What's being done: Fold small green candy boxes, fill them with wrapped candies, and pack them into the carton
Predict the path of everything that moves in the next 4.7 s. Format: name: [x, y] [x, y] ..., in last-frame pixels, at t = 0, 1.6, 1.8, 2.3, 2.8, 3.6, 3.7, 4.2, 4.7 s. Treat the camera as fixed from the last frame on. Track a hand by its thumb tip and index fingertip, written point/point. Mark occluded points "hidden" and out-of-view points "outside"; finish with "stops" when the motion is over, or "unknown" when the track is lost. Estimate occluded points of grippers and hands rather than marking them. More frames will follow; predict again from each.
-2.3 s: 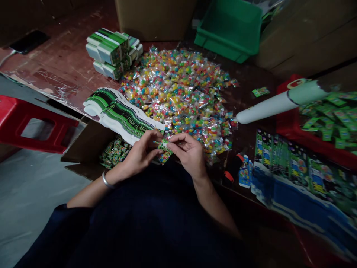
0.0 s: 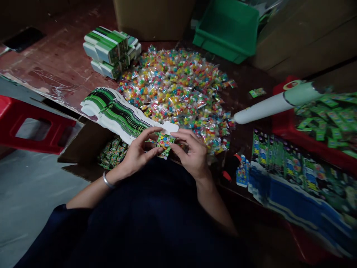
small green candy box: hidden [155, 138] [155, 138] [154, 138] [161, 151] [162, 153] [163, 152] [164, 152] [161, 152]
right hand: [172, 142]/[171, 135] [152, 155]/[151, 142] [156, 152]/[153, 148] [158, 160]/[157, 149] [164, 155]/[174, 150] [170, 144]/[170, 142] [171, 143]/[172, 143] [168, 140]/[172, 141] [174, 146]/[175, 140]

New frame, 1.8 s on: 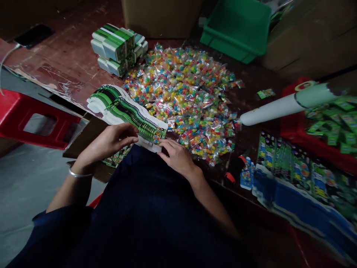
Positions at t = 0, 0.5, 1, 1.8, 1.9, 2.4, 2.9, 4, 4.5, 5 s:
small green candy box: [159, 137] [159, 136] [165, 149] [167, 151] [168, 151] [169, 151] [165, 150] [169, 144] [173, 141] [173, 148]
left hand: [140, 141]/[139, 137] [160, 137]/[166, 132] [170, 156]/[172, 152] [171, 154]/[168, 140] [172, 154]/[167, 140] [167, 153]/[169, 134] [165, 149]/[164, 139] [164, 149]/[166, 142] [173, 148]/[168, 133] [177, 156]/[170, 138]
right hand: [159, 151]/[157, 147] [162, 159]/[162, 147] [169, 154]/[179, 149] [175, 143]/[175, 140] [176, 141]/[177, 142] [173, 138]/[177, 140] [179, 145]/[180, 139] [181, 139]/[183, 139] [181, 137]/[182, 130] [181, 140]/[184, 137]

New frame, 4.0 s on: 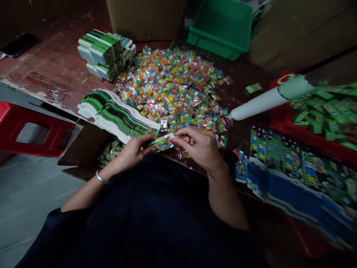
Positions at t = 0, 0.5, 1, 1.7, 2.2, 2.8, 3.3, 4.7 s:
small green candy box: hidden hidden hidden hidden [151, 137] [152, 138] [157, 156] [161, 151]
left hand: [157, 149]/[159, 142] [165, 148]/[159, 133] [169, 155]/[161, 137] [164, 153]/[166, 136] [115, 138]/[115, 122] [149, 131]/[156, 134] [163, 164]/[169, 153] [161, 152]/[155, 141]
right hand: [172, 138]/[174, 138] [171, 136]/[172, 129] [172, 139]/[174, 136] [169, 135]/[171, 143] [147, 155]/[147, 142] [156, 161]/[151, 160] [159, 159]/[168, 155] [163, 140]/[168, 141]

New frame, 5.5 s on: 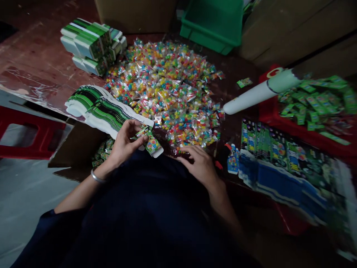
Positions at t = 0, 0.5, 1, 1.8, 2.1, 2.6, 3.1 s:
small green candy box: [150, 142] [157, 140] [164, 146] [165, 150] [164, 150] [162, 150] hidden
clear packet of colorful candies: [178, 150] [181, 149] [185, 144] hidden hidden hidden hidden
left hand: [149, 139]/[140, 126] [153, 149]/[150, 142] [159, 150]/[161, 145] [167, 155]/[166, 142] [165, 152]/[158, 137] [161, 152]/[163, 136] [110, 140]/[113, 128]
right hand: [180, 154]/[180, 150] [180, 153]/[176, 154] [196, 140]/[196, 141] [170, 142]/[172, 144] [168, 140]/[172, 140] [167, 135]/[168, 143] [142, 149]/[142, 140]

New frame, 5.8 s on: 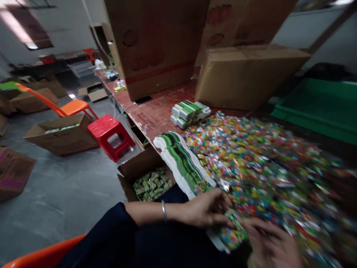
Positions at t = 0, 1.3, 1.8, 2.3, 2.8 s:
small green candy box: [231, 229] [203, 221] [215, 210] [230, 234] [232, 226]
clear packet of colorful candies: hidden [252, 242] [263, 242] [250, 232] hidden
left hand: [243, 236]/[230, 209] [197, 213]/[209, 203] [212, 224]/[215, 211] [231, 248]/[226, 233] [235, 238]/[233, 228]

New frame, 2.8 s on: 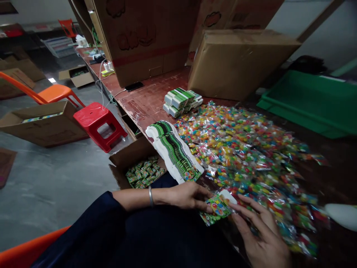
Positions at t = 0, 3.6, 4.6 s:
small green candy box: [218, 208] [218, 233] hidden
left hand: [219, 218]/[218, 210] [213, 241]/[231, 217] [159, 175]/[157, 175]
right hand: [235, 213]/[229, 206] [223, 222]/[233, 232] [208, 204]/[213, 194]

